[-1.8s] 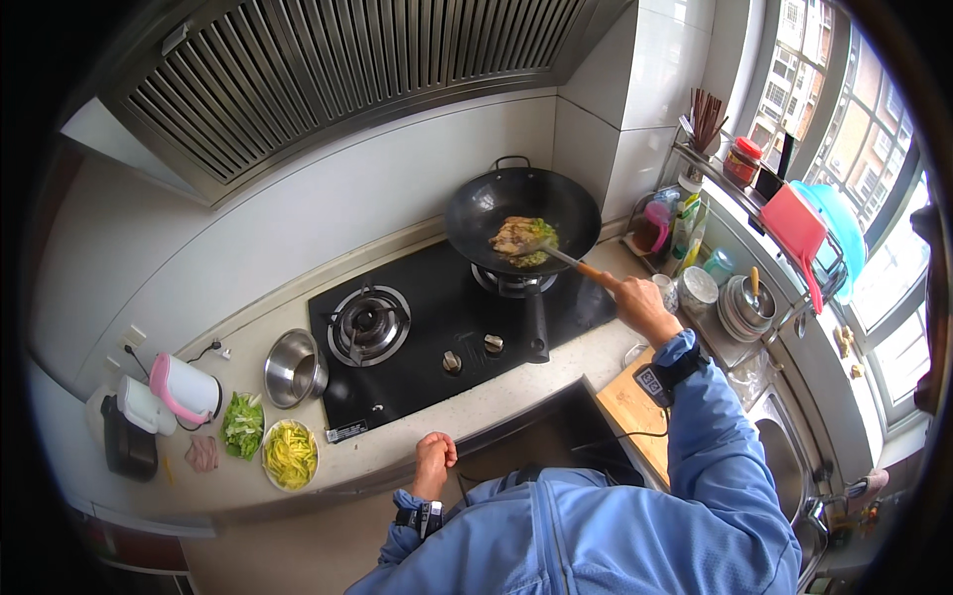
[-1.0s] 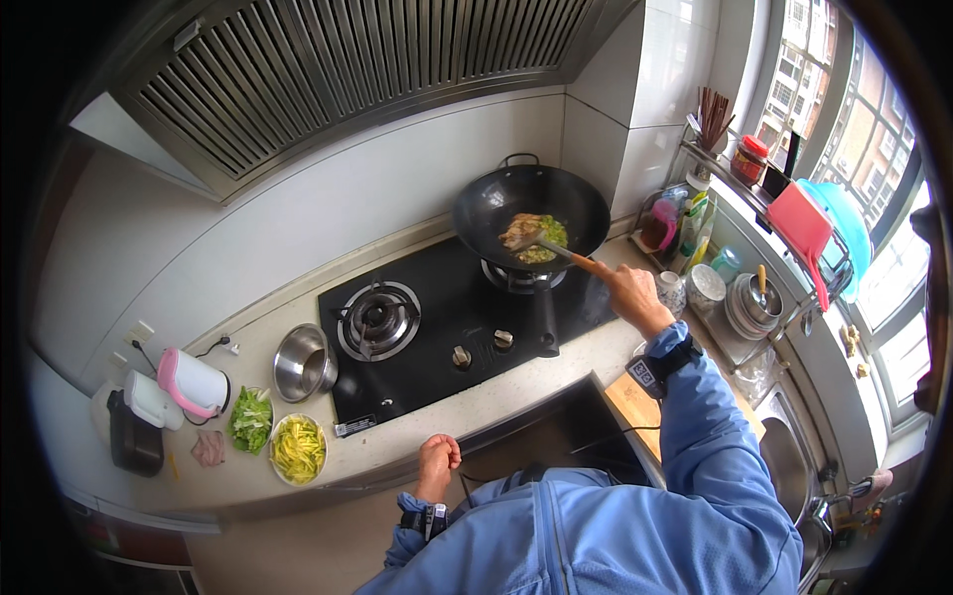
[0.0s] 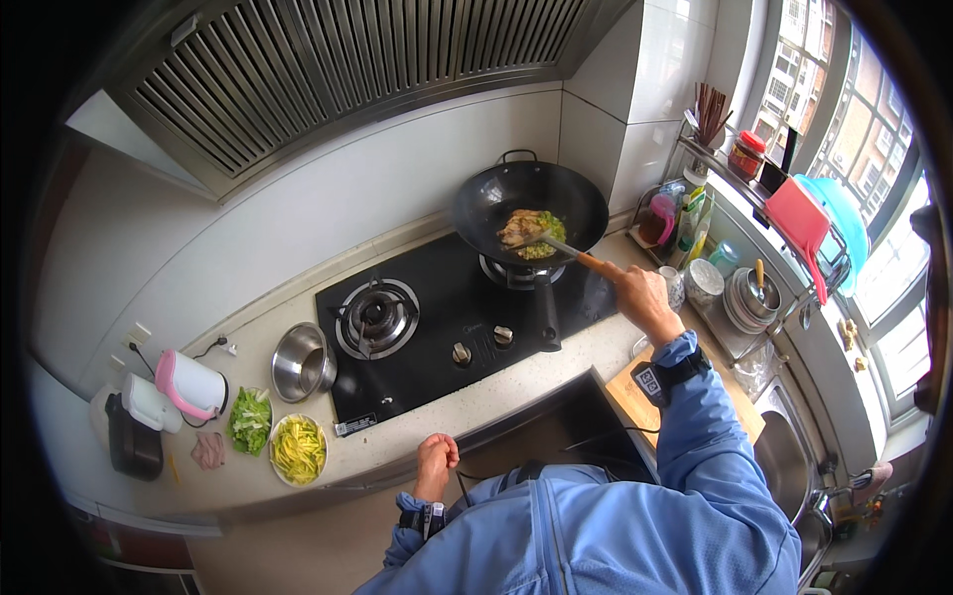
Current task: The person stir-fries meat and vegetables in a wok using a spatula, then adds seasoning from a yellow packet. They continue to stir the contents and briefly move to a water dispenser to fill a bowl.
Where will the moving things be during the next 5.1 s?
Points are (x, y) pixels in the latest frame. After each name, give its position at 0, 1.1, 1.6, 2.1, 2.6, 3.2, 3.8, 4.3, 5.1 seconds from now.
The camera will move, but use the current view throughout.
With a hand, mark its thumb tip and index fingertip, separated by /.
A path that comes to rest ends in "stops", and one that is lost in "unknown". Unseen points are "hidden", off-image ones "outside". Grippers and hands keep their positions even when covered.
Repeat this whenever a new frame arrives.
metal spatula with wooden handle: (572, 253) (599, 220) (596, 214) (576, 216) (590, 213) (589, 205) (597, 202) (594, 197) (582, 203)
left hand: (448, 449)/(451, 443) (451, 446)/(454, 442) (449, 451)/(452, 446) (450, 452)/(453, 446) (443, 453)/(447, 449) (432, 446)/(435, 441) (446, 430)/(449, 424) (459, 427)/(464, 421) (454, 396)/(460, 393)
right hand: (625, 287)/(611, 264) (633, 278)/(631, 276) (627, 273)/(629, 284) (612, 242)/(604, 231) (611, 212)/(609, 214) (600, 197)/(630, 204) (612, 192)/(637, 198) (612, 197)/(618, 196) (605, 201)/(618, 205)

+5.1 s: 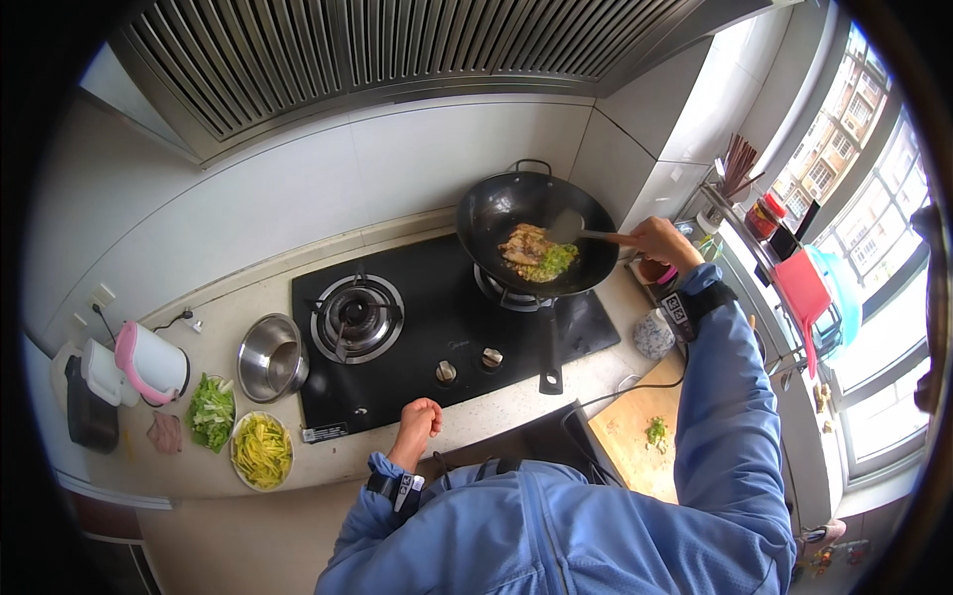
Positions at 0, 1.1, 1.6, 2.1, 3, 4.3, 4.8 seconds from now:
metal spatula with wooden handle: (599, 235) (605, 254) (606, 262) (610, 262) (591, 272) (571, 274) (567, 255)
left hand: (433, 414)/(440, 413) (544, 339)/(559, 364) stops
right hand: (624, 238)/(635, 243) (637, 255)/(647, 256) (639, 259)/(651, 268) (629, 266)/(660, 273) (648, 271)/(647, 271) (615, 298)/(583, 277) (603, 282)/(579, 261)

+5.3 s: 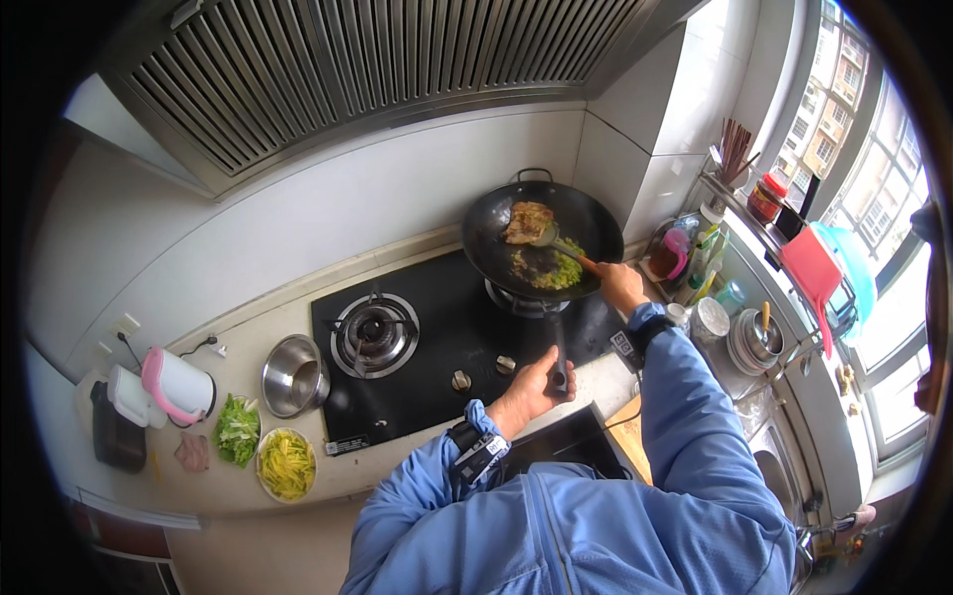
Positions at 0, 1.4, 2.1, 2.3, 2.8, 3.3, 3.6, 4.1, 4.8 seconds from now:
metal spatula with wooden handle: (575, 256) (537, 236) (556, 216) (553, 221) (562, 224) (569, 229) (561, 213) (578, 236) (596, 247)
right hand: (607, 280)/(594, 265) (570, 252)/(548, 232) (602, 232)/(602, 225) (595, 234)/(597, 229) (597, 230)/(577, 216) (585, 243)/(583, 241) (577, 232)/(568, 212) (600, 254)/(600, 253) (647, 274)/(626, 254)

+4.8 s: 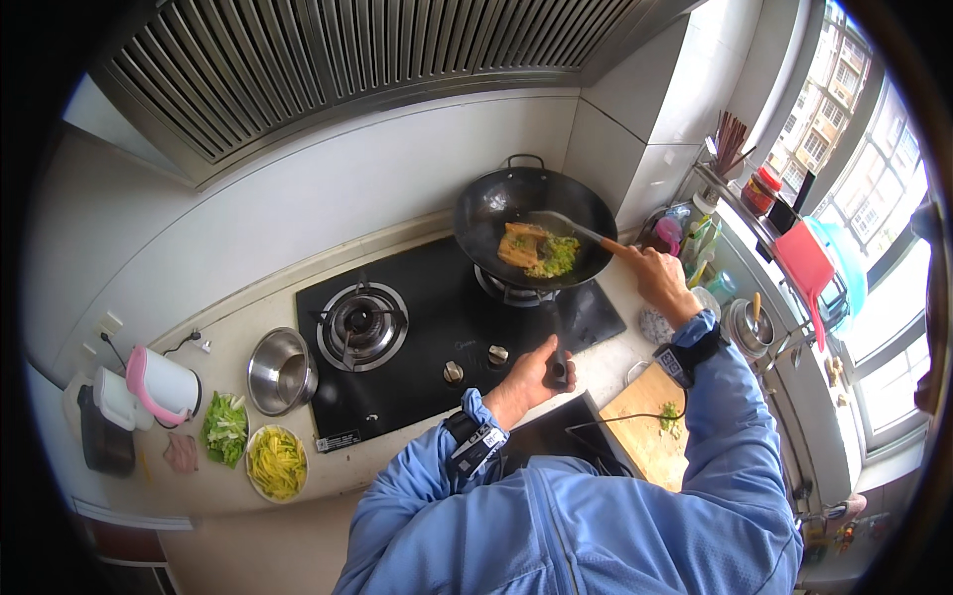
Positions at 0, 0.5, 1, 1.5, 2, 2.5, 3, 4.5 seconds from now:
metal spatula with wooden handle: (591, 235) (591, 244) (564, 235) (576, 226) (574, 230) (600, 238) (599, 254) (617, 262)
right hand: (643, 264)/(622, 242) (653, 275)/(616, 252) (608, 261)/(600, 256) (617, 237)/(601, 228) (598, 242)/(615, 246) (619, 240)/(633, 246) (615, 263)/(646, 271) (673, 292)/(662, 278)

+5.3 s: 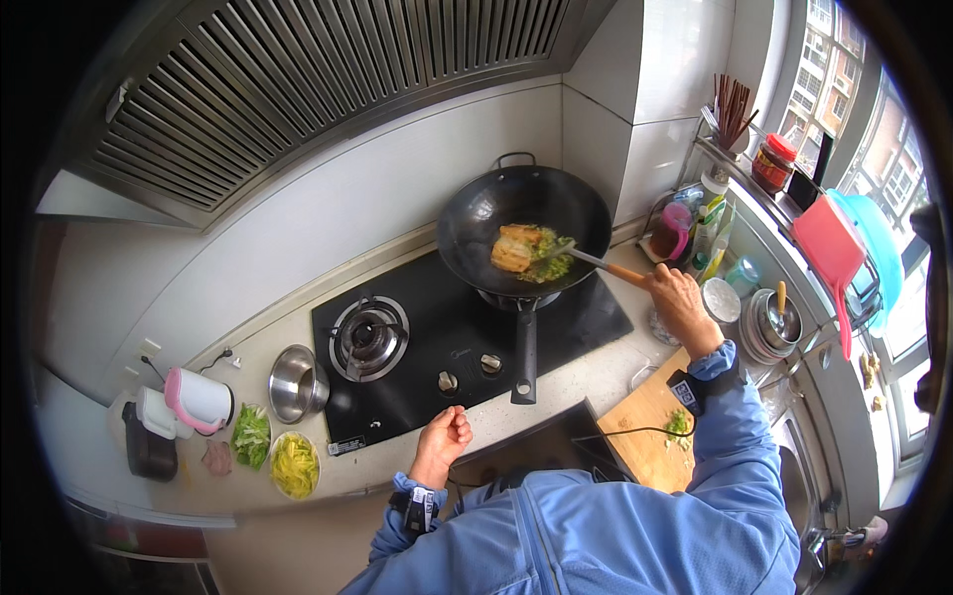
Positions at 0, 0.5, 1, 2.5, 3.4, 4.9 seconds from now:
metal spatula with wooden handle: (599, 262) (612, 253) (608, 262) (587, 263) (574, 274) (517, 233)
left hand: (452, 406)/(460, 410) (472, 414)/(478, 406) (505, 362)/(524, 377) (534, 346)/(548, 365) stops
right hand: (659, 292)/(652, 281) (676, 290)/(666, 267) (665, 288)/(660, 281) (618, 269)/(617, 268) (619, 271)/(613, 277) (567, 258)/(549, 240)

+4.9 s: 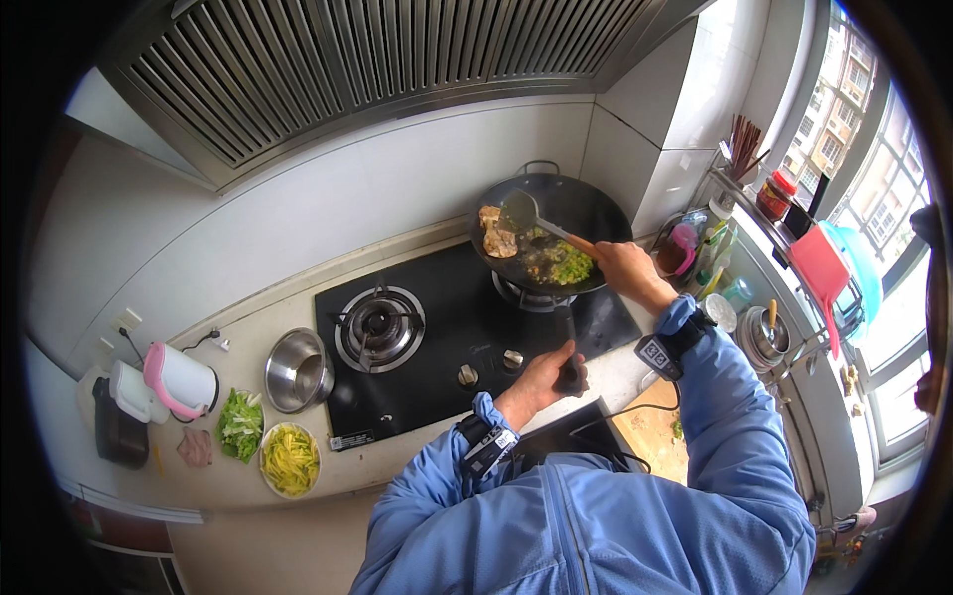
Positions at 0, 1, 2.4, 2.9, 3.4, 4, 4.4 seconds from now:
metal spatula with wooden handle: (560, 232) (573, 209) (608, 229) (615, 236) (615, 267) (603, 297) (604, 305)
left hand: (567, 341)/(582, 360) (567, 342)/(580, 361) (570, 341)/(582, 360) (571, 342)/(582, 359) (571, 342)/(582, 360) (567, 344)/(578, 363) (529, 341)/(546, 365)
right hand: (605, 260)/(588, 242) (620, 219)/(589, 206) (634, 236)/(635, 234) (652, 249)/(621, 235) (662, 274)/(629, 261) (648, 328)/(617, 296) (712, 326)/(709, 332)

